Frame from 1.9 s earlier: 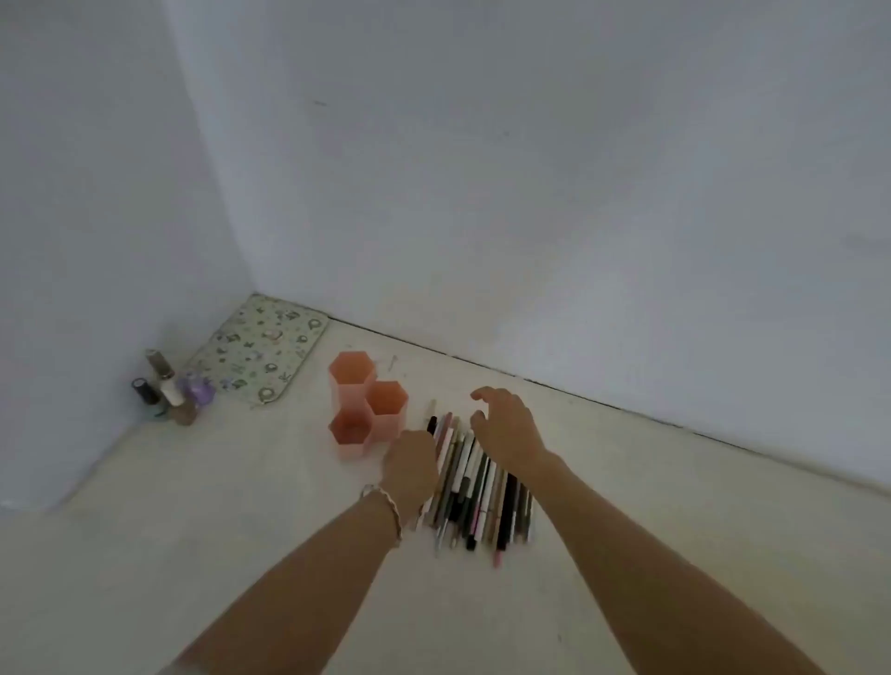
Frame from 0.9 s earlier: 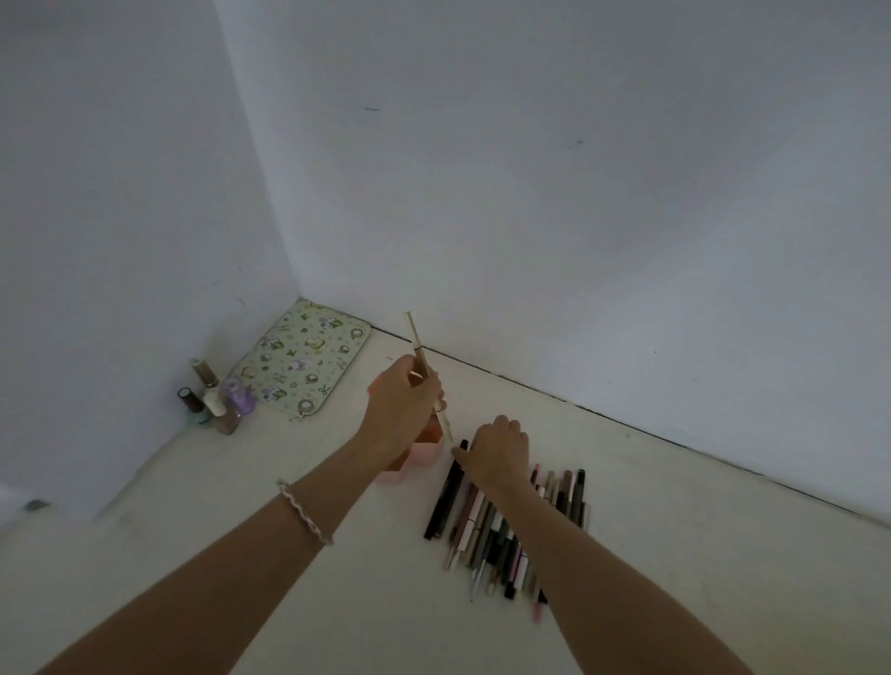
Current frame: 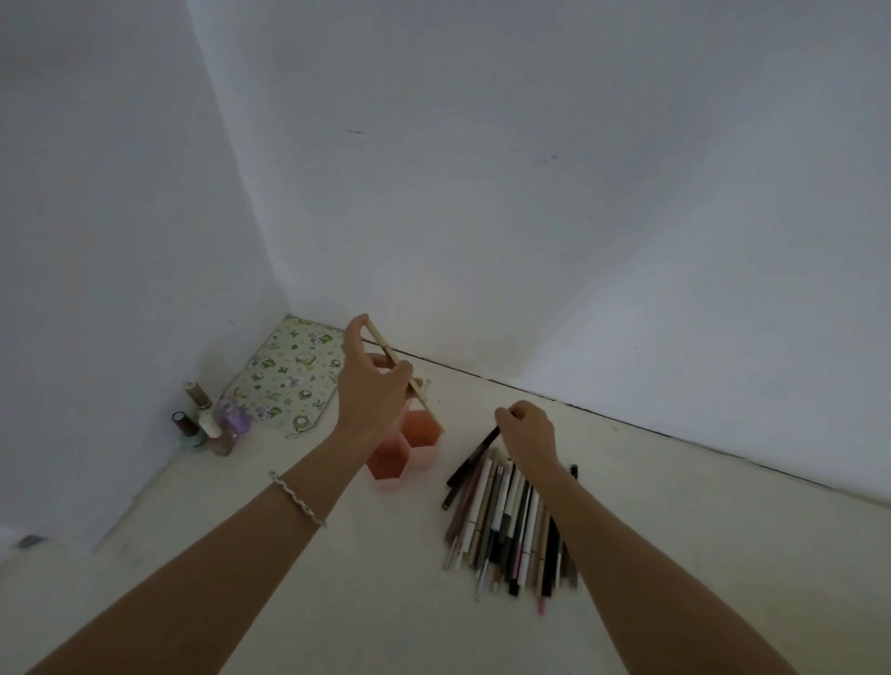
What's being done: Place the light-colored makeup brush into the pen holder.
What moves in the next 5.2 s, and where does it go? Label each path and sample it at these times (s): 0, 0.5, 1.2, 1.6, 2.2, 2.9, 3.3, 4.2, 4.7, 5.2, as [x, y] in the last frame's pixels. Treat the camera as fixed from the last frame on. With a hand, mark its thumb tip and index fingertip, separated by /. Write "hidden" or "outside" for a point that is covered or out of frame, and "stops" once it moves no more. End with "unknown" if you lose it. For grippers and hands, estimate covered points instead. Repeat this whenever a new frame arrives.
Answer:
slim gold makeup pencil: [404, 376] [366, 369] [394, 386] [394, 386] [394, 386] [394, 386] [394, 386] hidden hidden hidden
black makeup pen: [473, 457] [501, 383] [397, 394] stops
dark brown brush with clear cap: [454, 493] [454, 493] [449, 457] [447, 446] [466, 378] [439, 353] [343, 348] hidden hidden hidden
thin lilac makeup brush: hidden [443, 487] [443, 487] [443, 487] [443, 487] [460, 446] [502, 380] [405, 400] stops
rose-red makeup pencil: hidden [462, 491] [462, 491] [462, 491] [462, 491] [462, 491] [462, 491] [462, 491] [462, 491] [502, 440]
left hand: [400, 364]/[369, 315] [367, 375]/[366, 348] [423, 434]/[433, 438] [433, 489]/[444, 483] [460, 395]/[462, 402] [430, 373]/[440, 369] [368, 368]/[326, 294] [369, 375]/[383, 353] [469, 470]/[467, 463] [483, 457]/[477, 449]
right hand: [501, 419]/[506, 433] [535, 356]/[545, 337] [467, 374]/[464, 350] [539, 406]/[530, 390] [484, 420]/[480, 410] [454, 458]/[462, 469] [512, 361]/[531, 339] [424, 399]/[420, 373] [553, 418]/[541, 398] [546, 421]/[533, 409]

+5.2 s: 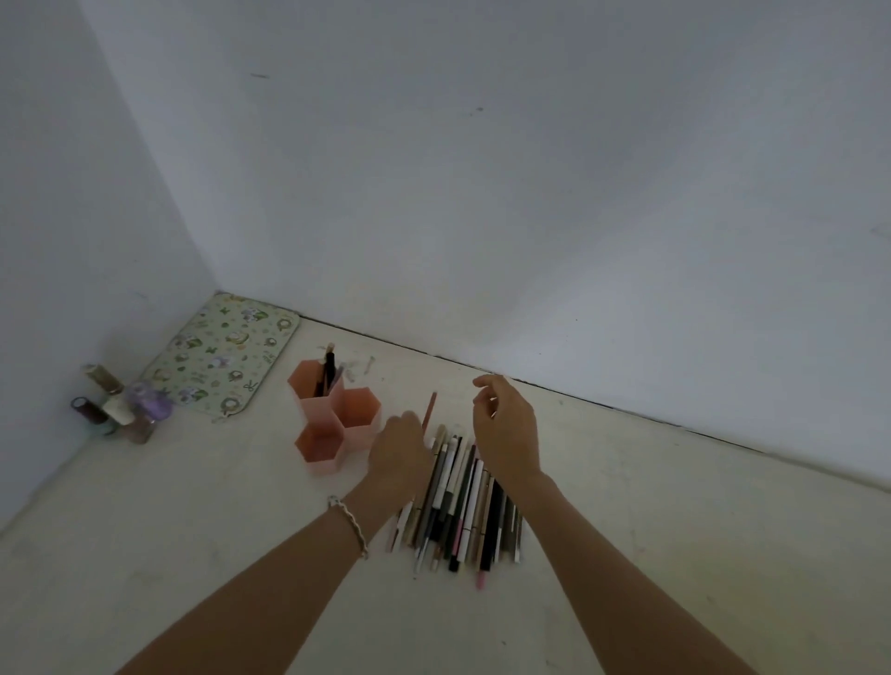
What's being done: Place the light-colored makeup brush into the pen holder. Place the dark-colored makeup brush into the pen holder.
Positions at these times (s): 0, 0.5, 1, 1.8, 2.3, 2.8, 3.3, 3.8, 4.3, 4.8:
rose-red makeup pencil: [427, 416] [366, 370] [253, 308] [314, 362] stops
pale pink makeup pen: [404, 520] [404, 520] [440, 383] [300, 385] [300, 385] [300, 385] hidden hidden hidden hidden
slim gray and pink pencil: hidden [365, 490] [365, 490] [365, 490] [408, 436] [375, 390] [356, 384] hidden hidden hidden
thin white makeup brush: hidden hidden [374, 515] [374, 515] [374, 515] [374, 515] [374, 515] [385, 387] [296, 367] hidden
beige and gold makeup pen: hidden hidden [401, 508] [401, 508] [401, 508] [401, 508] [401, 508] [401, 508] [401, 508] [399, 447]
left hand: [423, 435]/[418, 427] [387, 371]/[360, 283] [285, 330]/[233, 257] [362, 442]/[371, 448] [405, 469]/[404, 452] [388, 382]/[392, 386] [368, 373]/[322, 310] [285, 360]/[289, 326] [246, 363]/[259, 324] [417, 455]/[419, 433]
right hand: [486, 396]/[474, 384] [419, 446]/[415, 448] [437, 390]/[449, 366] [378, 367]/[373, 334] [461, 412]/[454, 406] [415, 442]/[419, 445] [410, 449]/[411, 438] [438, 336]/[441, 317] [337, 361]/[332, 348] [510, 398]/[496, 374]

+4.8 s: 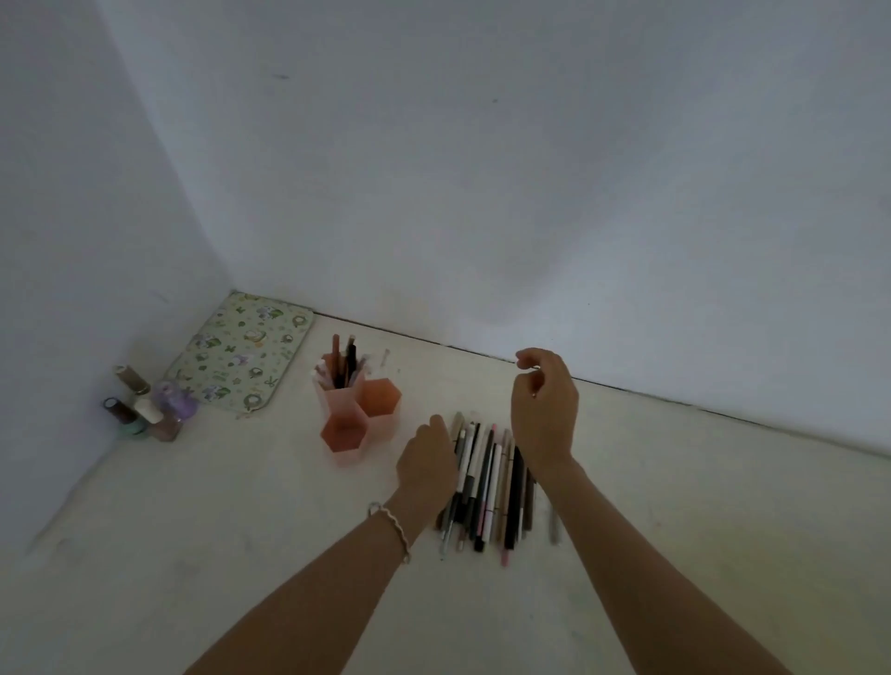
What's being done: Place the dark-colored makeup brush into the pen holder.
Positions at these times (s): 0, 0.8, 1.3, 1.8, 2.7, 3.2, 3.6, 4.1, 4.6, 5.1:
beige and gold makeup pen: [429, 431] [421, 343] [299, 325] hidden hidden hidden hidden hidden hidden hidden
cream makeup brush with cap: hidden [428, 480] [437, 418] [404, 331] [330, 381] [330, 381] hidden hidden hidden hidden
reddish brown makeup pencil: hidden [438, 468] [438, 468] [438, 468] [438, 468] [442, 367] [329, 325] hidden hidden hidden
gray makeup pencil: hidden [448, 484] [448, 484] [448, 484] [448, 484] [448, 484] [443, 464] [408, 365] [324, 367] hidden
left hand: [440, 442]/[440, 421] [429, 370]/[411, 306] [297, 317]/[255, 263] [283, 352]/[254, 311] [438, 448]/[432, 442] [442, 372]/[430, 329] [327, 321]/[310, 284] [302, 351]/[304, 336] [263, 358]/[268, 323] [445, 449]/[440, 440]
right hand: [530, 382]/[516, 359] [460, 405]/[458, 402] [454, 364]/[456, 350] [437, 289]/[441, 269] [509, 379]/[495, 353] [457, 417]/[461, 431] [438, 411]/[444, 416] [449, 320]/[448, 306] [349, 360]/[345, 351] [510, 375]/[496, 355]

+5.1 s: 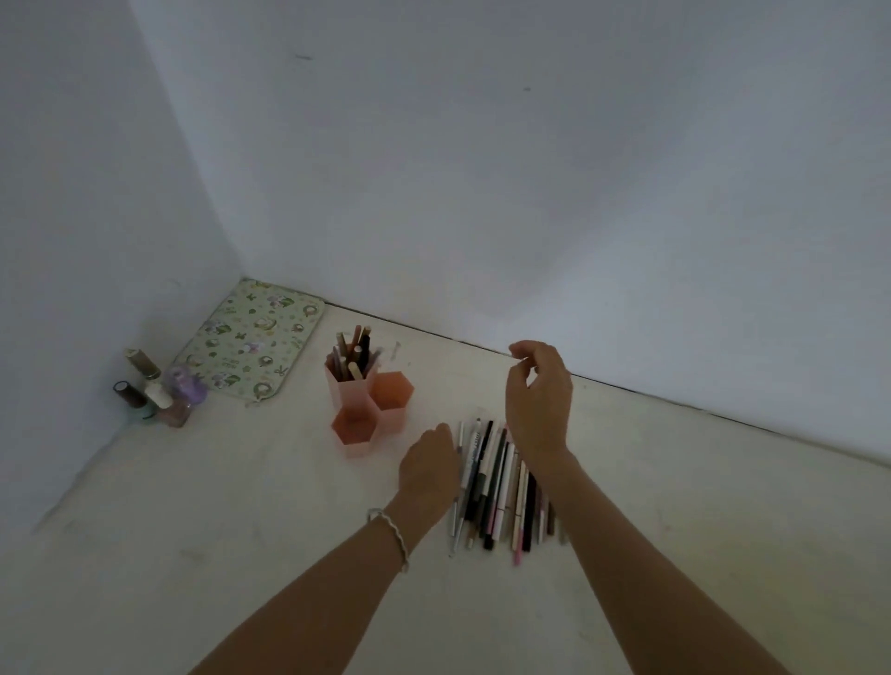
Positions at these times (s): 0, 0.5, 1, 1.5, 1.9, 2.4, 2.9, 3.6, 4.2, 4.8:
white and silver makeup pencil: [466, 470] [466, 470] [455, 396] [317, 308] hidden hidden hidden hidden hidden hidden
white brush with clear cap: hidden [479, 439] [479, 439] [468, 395] [410, 330] [329, 338] hidden hidden hidden hidden
slim silver makeup brush: [457, 501] [457, 501] [457, 501] [457, 501] [457, 501] [457, 501] [457, 501] [459, 434] [461, 369] [300, 297]
white makeup pen with gray cap: hidden hidden hidden hidden hidden hidden hidden [485, 467] [485, 467] [468, 349]
left hand: [453, 444]/[449, 435] [469, 439]/[455, 433] [455, 392]/[445, 366] [305, 290]/[278, 255] [331, 341]/[332, 326] [307, 339]/[314, 304] [430, 383]/[440, 361] [461, 449]/[457, 431] [458, 340]/[450, 300] [287, 283]/[263, 236]
right hand: [524, 372]/[510, 351] [526, 391]/[507, 381] [505, 388]/[496, 381] [471, 368]/[471, 361] [457, 301]/[456, 289] [374, 312]/[368, 302] [481, 340]/[471, 316] [539, 390]/[523, 378] [466, 413]/[483, 424] [490, 312]/[491, 313]

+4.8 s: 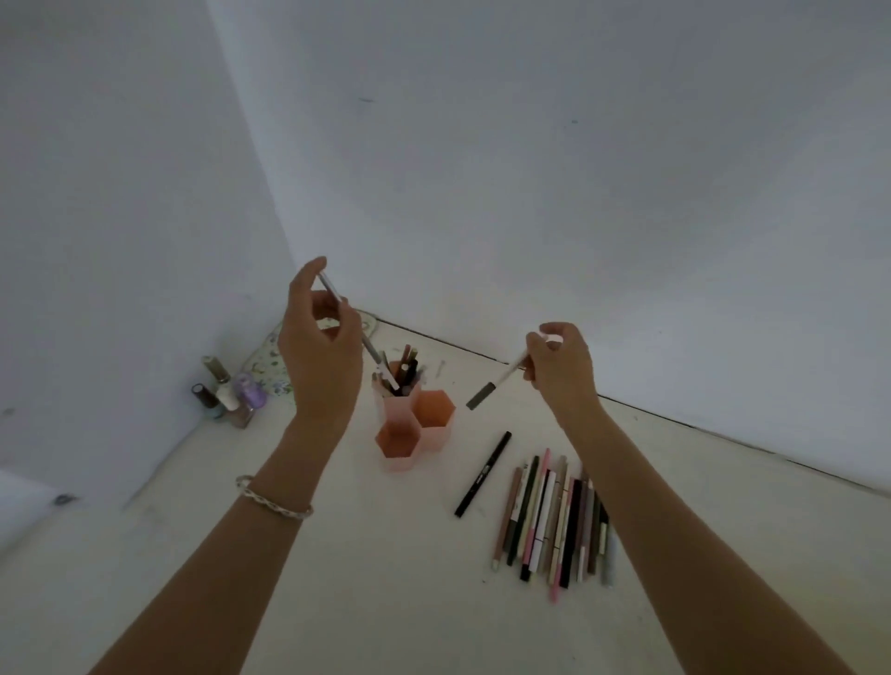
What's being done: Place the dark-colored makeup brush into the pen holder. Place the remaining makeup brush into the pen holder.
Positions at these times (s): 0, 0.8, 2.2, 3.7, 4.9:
white makeup pen with gray cap: [507, 374] [399, 359] hidden hidden hidden
black eyeliner with white lettering: [483, 475] [483, 475] [482, 388] hidden hidden
rose-brown makeup brush: [507, 516] [507, 516] [500, 493] hidden hidden
white makeup pen with gray cap: [517, 509] [517, 509] [517, 509] [517, 509] [484, 395]
left hand: [340, 304]/[322, 262] [359, 350]/[368, 311] [481, 370]/[473, 322] [504, 466]/[508, 459] [472, 378]/[464, 338]
right hand: [533, 337]/[535, 337] [418, 365]/[419, 354] [498, 463]/[508, 477] [565, 396]/[549, 380] [537, 454]/[536, 460]

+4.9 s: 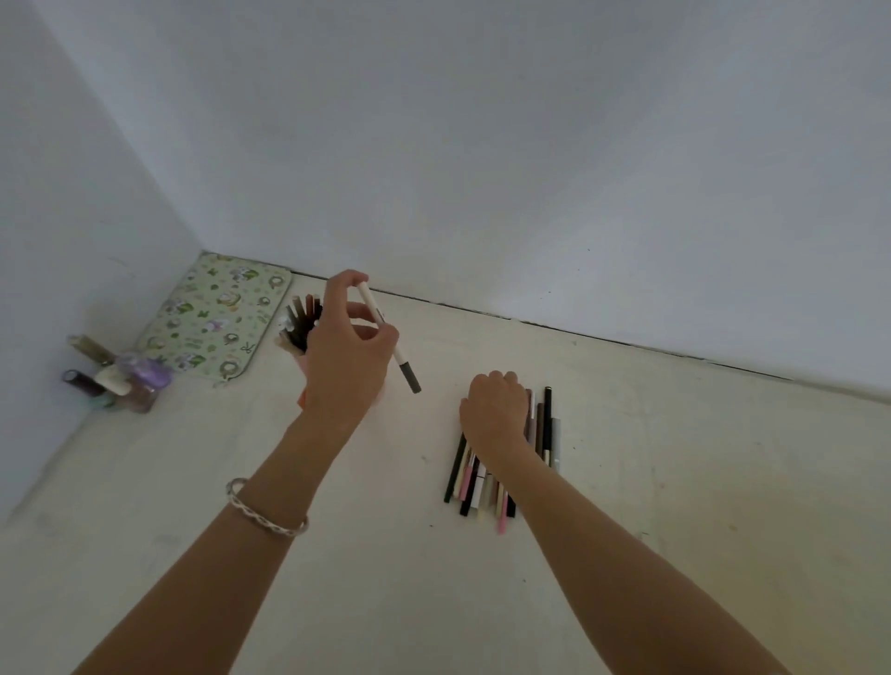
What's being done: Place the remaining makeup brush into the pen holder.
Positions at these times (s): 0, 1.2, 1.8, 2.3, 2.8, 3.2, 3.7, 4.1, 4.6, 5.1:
white makeup pen with gray cap: [390, 338] [365, 351] [365, 351] [365, 351] hidden hidden hidden hidden hidden hidden
pale yellow makeup pencil: [461, 476] [402, 323] [374, 357] stops
slim dark green pencil: [454, 469] [454, 469] [454, 469] [452, 361] [349, 286] [371, 334] stops
slim pink and silver brush: [468, 475] [468, 475] [468, 475] [468, 475] [456, 365] [406, 300] [391, 340] [383, 361] stops
thick black eyeliner pen: [469, 487] [469, 487] [469, 487] [469, 487] [469, 487] [469, 487] [469, 487] [469, 487] [449, 353] [330, 295]
white eyeliner pen: [479, 484] [479, 484] [479, 484] [479, 484] [479, 484] [479, 484] [479, 484] [479, 484] [479, 484] [462, 332]
left hand: [388, 322]/[372, 277] [346, 278]/[344, 246] [441, 391]/[434, 377] [450, 339]/[446, 283] [348, 255]/[338, 219] [317, 294]/[327, 257] [413, 351]/[426, 317] [457, 421]/[460, 395] [441, 328]/[449, 278] [347, 300]/[354, 267]
right hand: [476, 393]/[476, 399] [444, 273]/[446, 279] [491, 317]/[481, 306] [504, 379]/[497, 370] [480, 309]/[479, 300] [447, 265]/[449, 252] [463, 307]/[455, 285] [534, 346]/[522, 334] [472, 406]/[471, 405] [485, 297]/[483, 288]

